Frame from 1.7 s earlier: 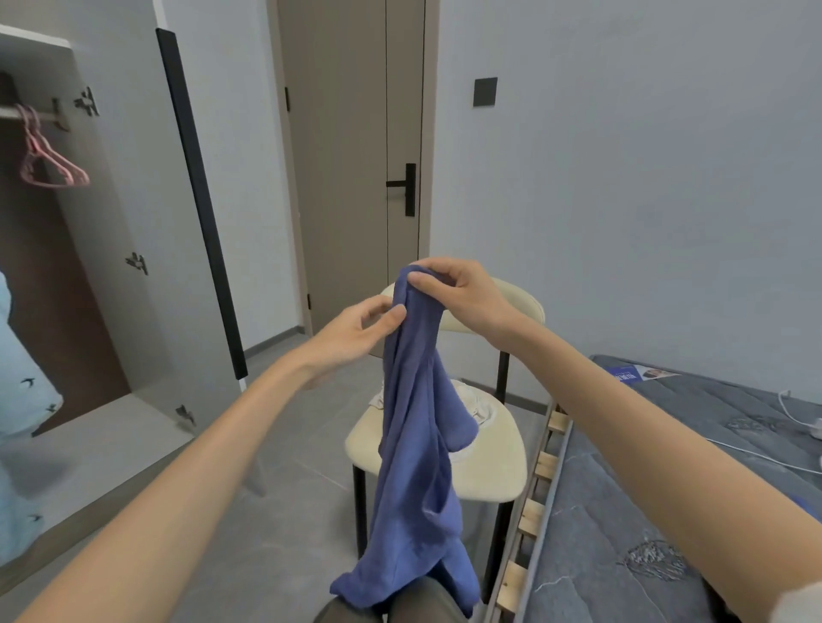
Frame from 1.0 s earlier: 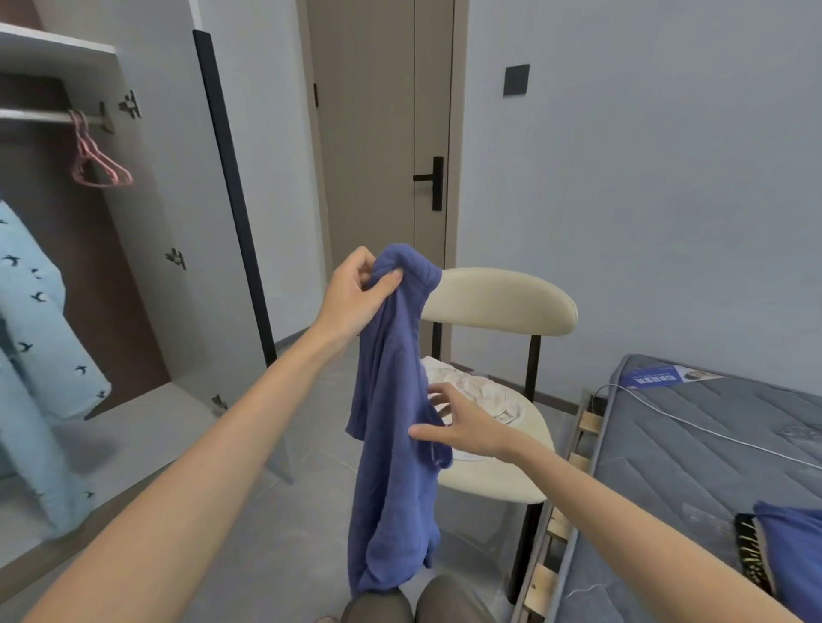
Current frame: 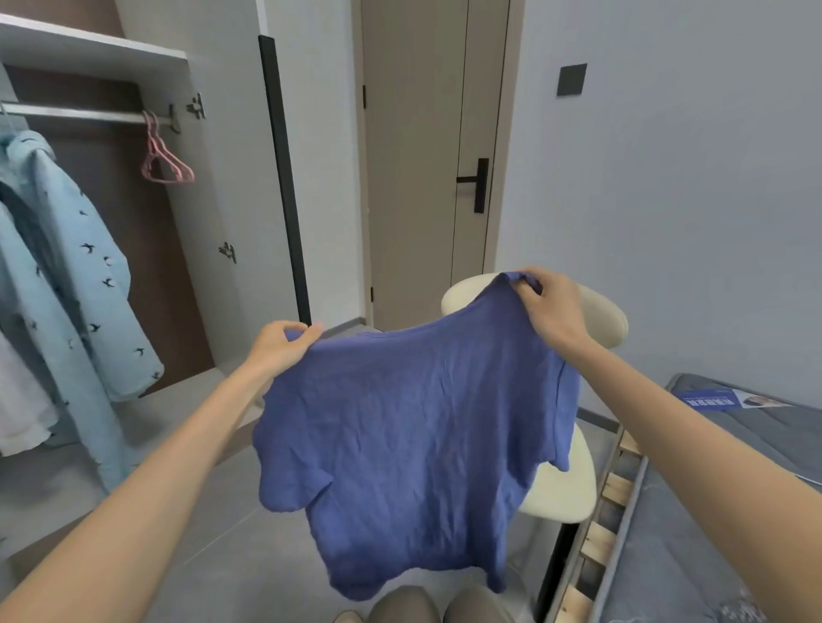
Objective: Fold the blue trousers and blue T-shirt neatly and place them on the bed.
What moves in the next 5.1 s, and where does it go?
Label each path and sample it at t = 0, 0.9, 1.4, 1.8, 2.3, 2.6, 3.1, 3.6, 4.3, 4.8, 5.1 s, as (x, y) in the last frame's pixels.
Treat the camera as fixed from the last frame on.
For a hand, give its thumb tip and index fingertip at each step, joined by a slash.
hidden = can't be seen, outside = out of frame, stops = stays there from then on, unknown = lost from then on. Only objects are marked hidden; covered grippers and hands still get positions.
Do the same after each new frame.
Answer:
blue T-shirt with floral embroidery: (414, 443) (445, 470) (419, 471) (379, 448) (389, 367) (498, 420) outside outside outside outside outside
left hand: (324, 321)/(319, 334) (341, 343)/(343, 338) (315, 327)/(319, 331) (297, 306)/(301, 315) (365, 234)/(372, 244) (538, 318)/(543, 333) outside outside outside outside outside
right hand: (518, 277)/(507, 289) (519, 319)/(523, 328) (514, 351)/(528, 368) (484, 329)/(471, 334) (530, 241)/(516, 239) (668, 309)/(649, 310) outside outside outside outside outside

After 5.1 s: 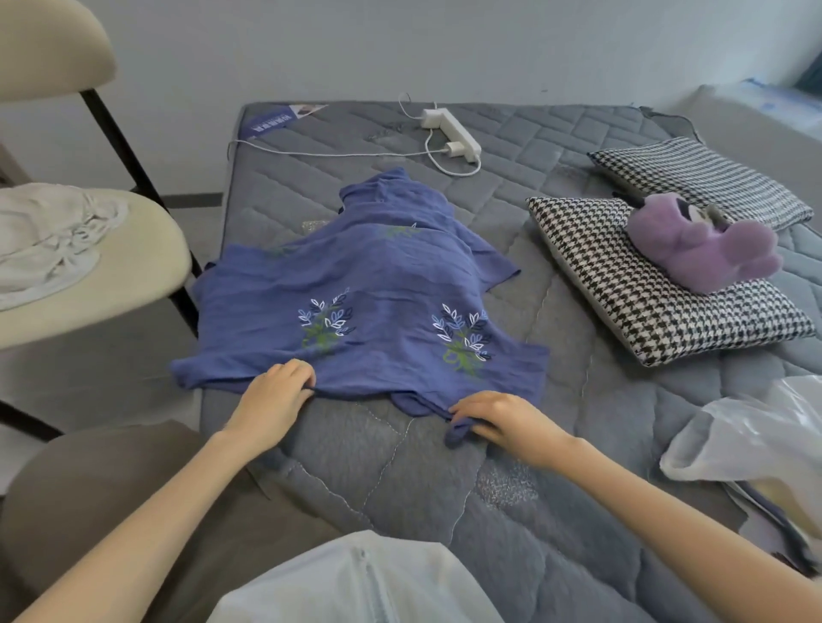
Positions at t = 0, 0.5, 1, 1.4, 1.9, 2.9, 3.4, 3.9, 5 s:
left hand: (311, 389)/(309, 385) (328, 425)/(322, 412) (405, 432)/(431, 393) (398, 433)/(407, 421) (407, 397)/(401, 399) (376, 375)/(374, 367) (378, 364)/(373, 367) (390, 367)/(364, 379) (352, 256)/(351, 262)
right hand: (463, 422)/(453, 420) (470, 424)/(500, 439) (487, 369)/(482, 399) (492, 367)/(477, 384) (480, 410)/(477, 405) (488, 379)/(496, 382) (468, 363)/(482, 369) (480, 373)/(496, 387) (469, 278)/(474, 270)

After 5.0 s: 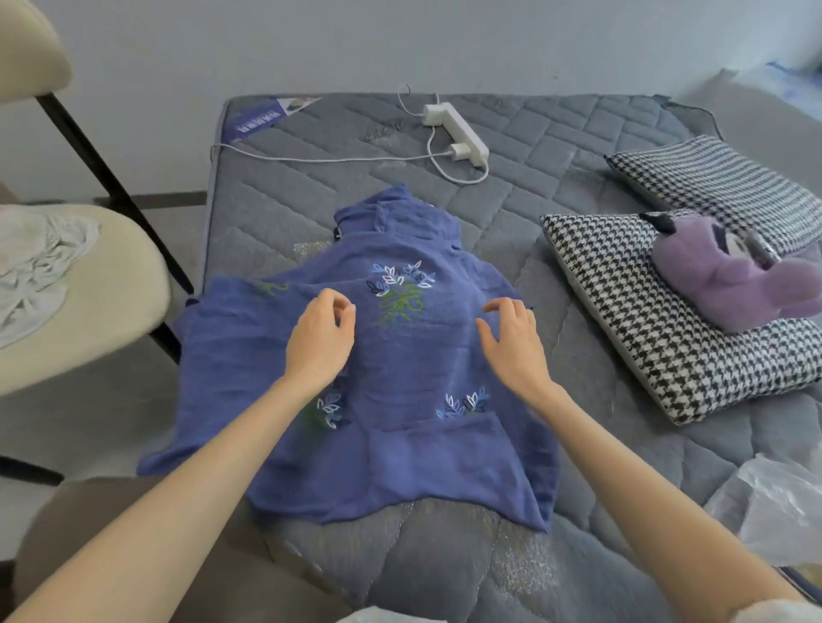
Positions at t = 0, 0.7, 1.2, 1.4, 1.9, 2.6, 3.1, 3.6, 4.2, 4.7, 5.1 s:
blue T-shirt with floral embroidery: (366, 379) (372, 354) (374, 347) (375, 342) (371, 359) (367, 370) (362, 379) (361, 383) (370, 385) (374, 381) (373, 379)
left hand: (350, 303)/(349, 308) (382, 221)/(374, 225) (382, 181)/(384, 185) (388, 161)/(392, 163) (363, 209)/(367, 207) (360, 240)/(364, 213) (355, 269)/(365, 255) (354, 266)/(362, 278) (270, 301)/(274, 286) (254, 280)/(249, 291) (229, 243)/(234, 250)
right hand: (481, 321)/(486, 311) (446, 232)/(461, 223) (468, 213)/(464, 209) (480, 191)/(477, 184) (464, 245)/(465, 239) (455, 275)/(450, 269) (436, 285)/(433, 274) (443, 306)/(444, 315) (357, 244)/(368, 228) (375, 202)/(371, 205) (389, 193)/(385, 201)

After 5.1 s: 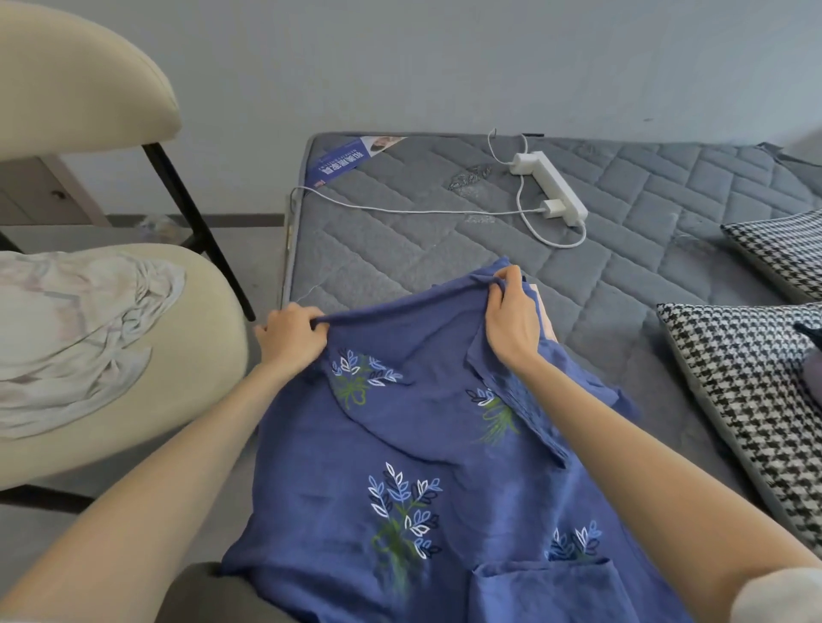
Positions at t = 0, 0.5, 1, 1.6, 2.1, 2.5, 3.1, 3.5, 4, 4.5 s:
blue T-shirt with floral embroidery: (437, 450) (434, 446) (425, 446) (425, 446) (405, 403) (400, 406) (409, 412) (421, 410) (380, 432) (370, 449)
left hand: (320, 320)/(322, 324) (326, 262)/(332, 251) (393, 318)/(389, 284) (515, 464)/(523, 445) outside/(608, 617) outside/(616, 609) outside/(640, 621) outside (378, 545)/(379, 530) (235, 543)/(257, 514)
right hand: (503, 286)/(496, 292) (511, 282)/(505, 288) (524, 311)/(523, 301) (622, 438)/(618, 419) (611, 393)/(615, 405) (592, 388)/(608, 409) (623, 394)/(621, 378) (619, 335)/(618, 328) (418, 290)/(417, 288) (296, 315)/(304, 312)

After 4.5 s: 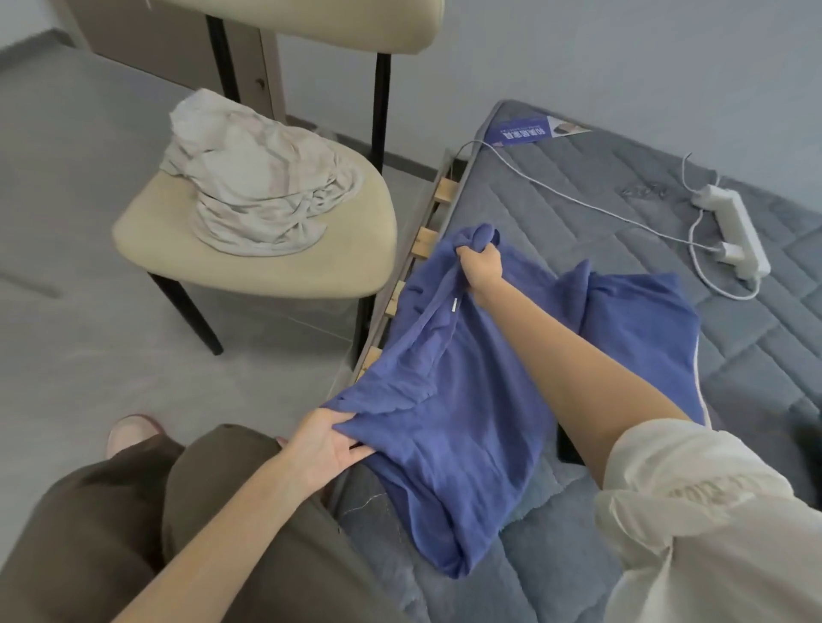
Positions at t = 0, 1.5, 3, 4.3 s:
blue T-shirt with floral embroidery: (450, 398) (452, 370) (483, 378) (482, 429)
left hand: (356, 404)/(378, 392) (366, 401)/(361, 399) (414, 365)/(396, 323) (392, 465)/(422, 480)
right hand: (460, 246)/(462, 247) (470, 480)/(494, 503) (564, 415)/(584, 388) (596, 540)/(551, 510)

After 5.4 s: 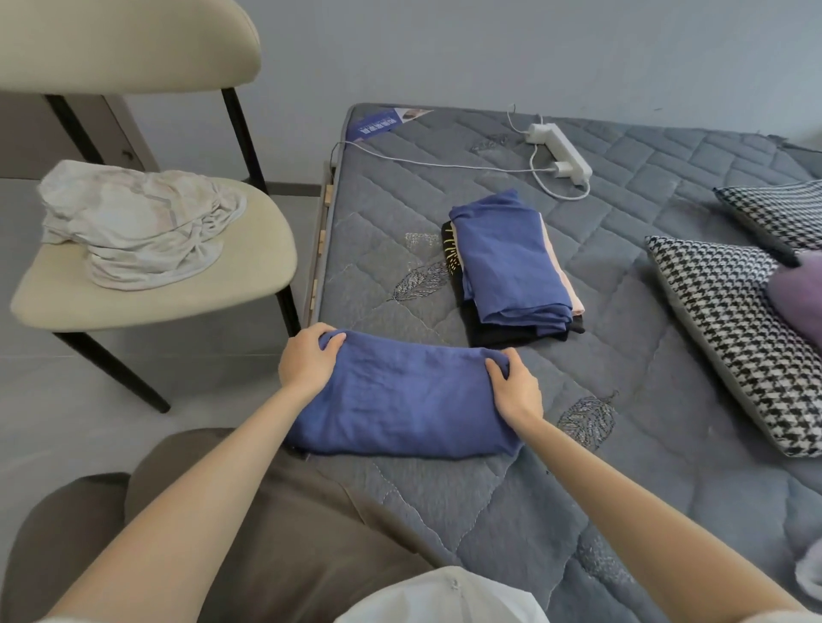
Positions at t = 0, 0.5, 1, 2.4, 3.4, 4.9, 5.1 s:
blue T-shirt with floral embroidery: (411, 396) (407, 401) (407, 401) (426, 277) (414, 327) (395, 313) (397, 315)
left hand: (337, 331)/(338, 337) (399, 385)/(389, 348) (356, 384)/(324, 356) (433, 253)/(419, 247) (405, 341)/(403, 341) (387, 302)/(367, 305) (379, 296)/(376, 302)
right hand: (493, 359)/(492, 367) (415, 391)/(412, 358) (466, 387)/(486, 355) (434, 179)/(436, 194) (412, 308)/(424, 309) (418, 287)/(419, 300) (420, 283)/(415, 298)

